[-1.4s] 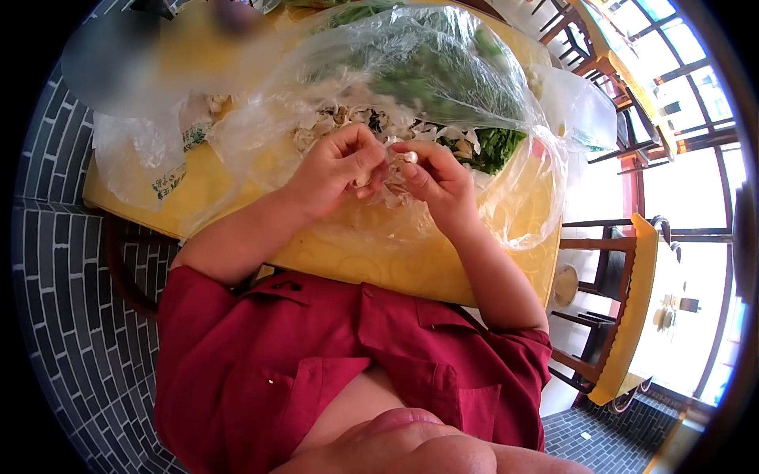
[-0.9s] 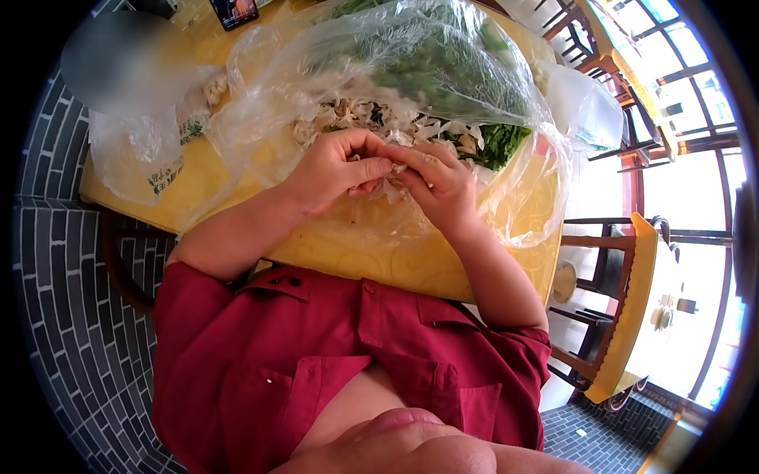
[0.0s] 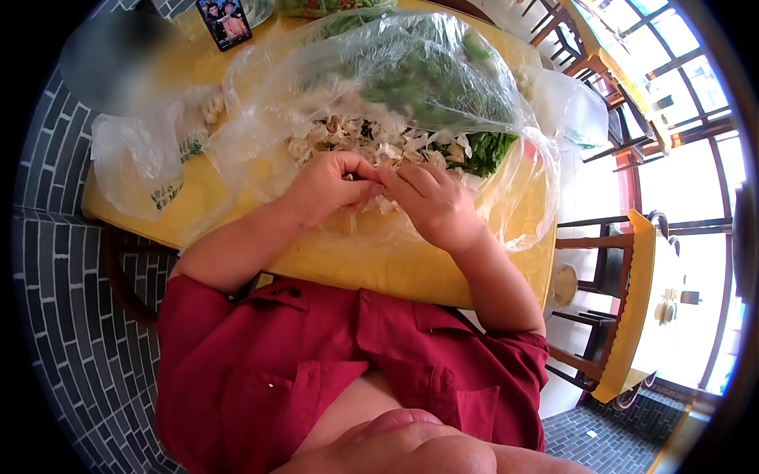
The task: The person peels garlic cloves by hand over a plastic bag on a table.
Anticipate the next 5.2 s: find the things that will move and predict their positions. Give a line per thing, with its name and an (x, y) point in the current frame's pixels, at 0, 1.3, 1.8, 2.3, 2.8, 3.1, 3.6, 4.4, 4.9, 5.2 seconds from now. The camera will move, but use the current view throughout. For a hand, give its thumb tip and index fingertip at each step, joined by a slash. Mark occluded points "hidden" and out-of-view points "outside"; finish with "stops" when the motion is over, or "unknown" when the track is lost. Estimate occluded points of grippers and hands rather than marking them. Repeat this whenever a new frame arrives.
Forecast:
garlic clove: hidden (398, 170) (383, 182) (380, 183) (377, 183) (381, 178) (387, 172) (384, 183) (381, 190) (384, 183)
unpeeled garlic piece: hidden (338, 164) (342, 177) (346, 179) (348, 177) (347, 176) hidden hidden hidden hidden
left hand: (378, 187)/(378, 183) (369, 164)/(370, 156) (368, 181)/(376, 175) (367, 179)/(374, 177) (364, 177)/(372, 175) (371, 181)/(376, 175) (370, 174)/(368, 170) (372, 178)/(378, 173) (363, 181)/(374, 182) (371, 182)/(376, 178)
right hand: (405, 196)/(389, 169) (393, 182)/(388, 170) (382, 193)/(386, 183) (383, 191)/(386, 183) (380, 192)/(385, 186) (382, 187)/(385, 186) (390, 178)/(384, 178) (388, 183)/(379, 190) (386, 188)/(377, 195) (389, 184)/(377, 191)

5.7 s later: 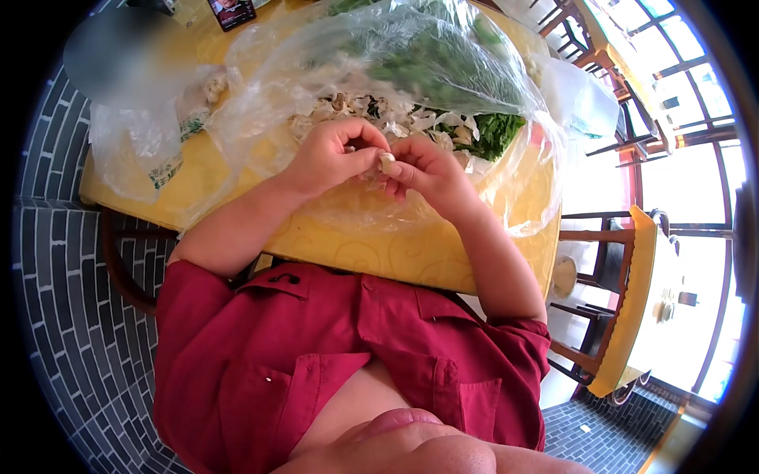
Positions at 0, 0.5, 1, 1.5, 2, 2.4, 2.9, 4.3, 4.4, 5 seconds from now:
garlic clove: (387, 160) (415, 137) (390, 148) (388, 154) (379, 163) (378, 166) (385, 157) (422, 135) (408, 140) (391, 155)
left hand: (379, 154)/(383, 151) (372, 135)/(368, 131) (378, 150)/(382, 138) (373, 156)/(381, 146) (366, 163)/(375, 155) (365, 163)/(376, 157) (371, 159)/(382, 149) (370, 141)/(367, 137) (372, 144)/(369, 140) (383, 163)/(382, 147)
right hand: (390, 164)/(384, 160) (414, 144)/(403, 135) (394, 156)/(386, 146) (392, 161)/(390, 148) (388, 165)/(391, 157) (392, 163)/(388, 159) (395, 153)/(388, 153) (414, 143)/(415, 130) (404, 151)/(405, 135) (393, 163)/(395, 147)

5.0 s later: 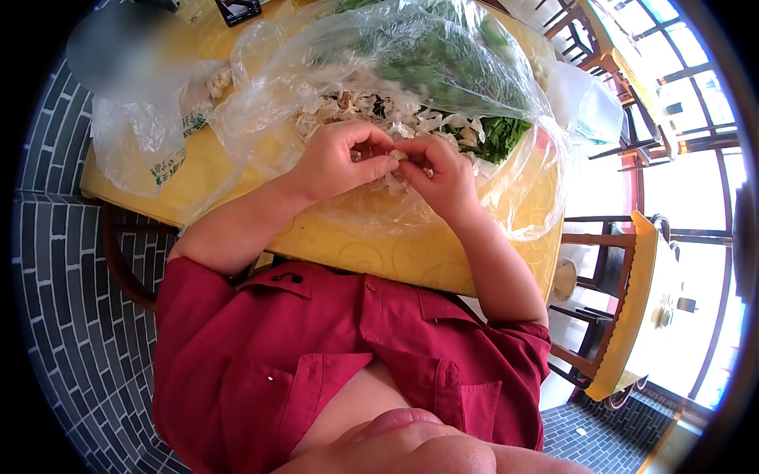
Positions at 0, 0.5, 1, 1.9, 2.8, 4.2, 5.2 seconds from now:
left hand: (389, 164)/(389, 148) (386, 159)/(389, 150) (381, 160)/(386, 154) (379, 163)/(384, 156) (381, 172)/(385, 164) (381, 160)/(385, 152) (363, 127)/(360, 128)
right hand: (399, 164)/(401, 147) (399, 168)/(399, 148) (397, 169)/(399, 154) (395, 170)/(399, 156) (392, 170)/(400, 162) (398, 156)/(400, 150) (417, 149)/(420, 137)

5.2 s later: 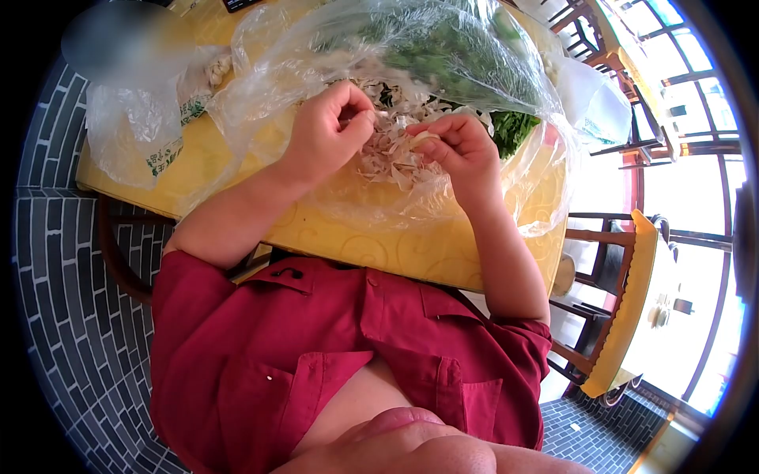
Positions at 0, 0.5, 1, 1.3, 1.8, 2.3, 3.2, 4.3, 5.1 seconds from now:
garlic clove: (419, 141) (413, 140) (404, 159) (404, 149) (397, 154) (407, 168) (402, 158) (409, 146) hidden
left hand: (370, 116)/(368, 117) (399, 153)/(394, 145) (397, 179)/(386, 169) (395, 161)/(395, 154) (382, 155)/(381, 153) (375, 144)/(378, 141) (388, 146)/(386, 146) (393, 153)/(393, 144) (392, 165)/(403, 146)
right hand: (427, 141)/(430, 129) (421, 140)/(418, 131) (413, 151)/(408, 148) (412, 147)/(414, 141) (407, 151)/(407, 144) (414, 156)/(406, 153) (402, 164)/(404, 147) (417, 146)/(410, 133) (417, 137)/(410, 143)

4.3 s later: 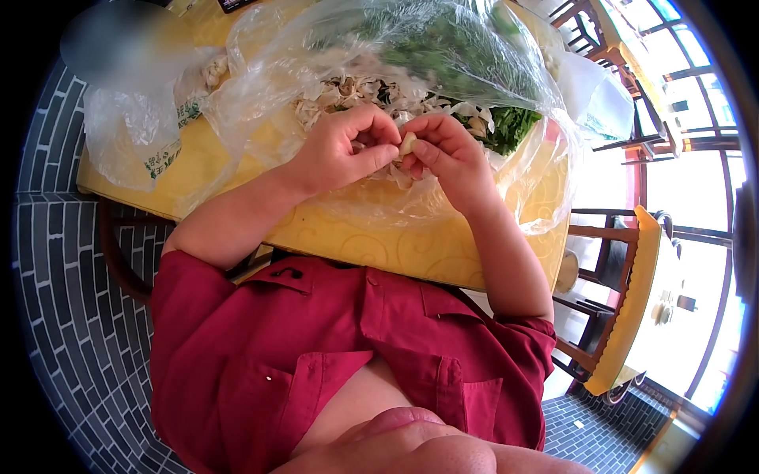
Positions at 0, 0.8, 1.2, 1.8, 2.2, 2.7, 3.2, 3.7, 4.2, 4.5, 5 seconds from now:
garlic clove: (407, 143) hidden hidden hidden (420, 154) (414, 147) hidden hidden hidden hidden hidden
unpeeled garlic piece: (357, 146) (369, 151) (369, 153) (366, 146) (360, 129) hidden hidden hidden hidden hidden hidden
large clear plastic bag of peels and greens: (402, 95) (402, 95) (402, 95) (402, 95) (402, 95) (402, 95) (402, 95) (402, 95) (402, 95) (402, 95) (391, 83)
left hand: (390, 151)/(391, 142) (390, 163)/(401, 144) (394, 165)/(402, 147) (375, 155)/(401, 128) (384, 136)/(392, 120) (381, 127)/(384, 121) (380, 128)/(383, 122) (374, 123)/(377, 117) (359, 96)/(358, 91) (366, 104)/(370, 96) (271, 102)/(279, 89)
right hand: (415, 144)/(408, 130) (415, 134)/(408, 141) (413, 138)/(400, 134) (401, 153)/(395, 142) (409, 161)/(401, 144) (404, 158)/(395, 143) (466, 124)/(455, 119) (625, 115)/(618, 108) (594, 100)/(600, 89) (519, 183)/(560, 139) (460, 197)/(486, 154)

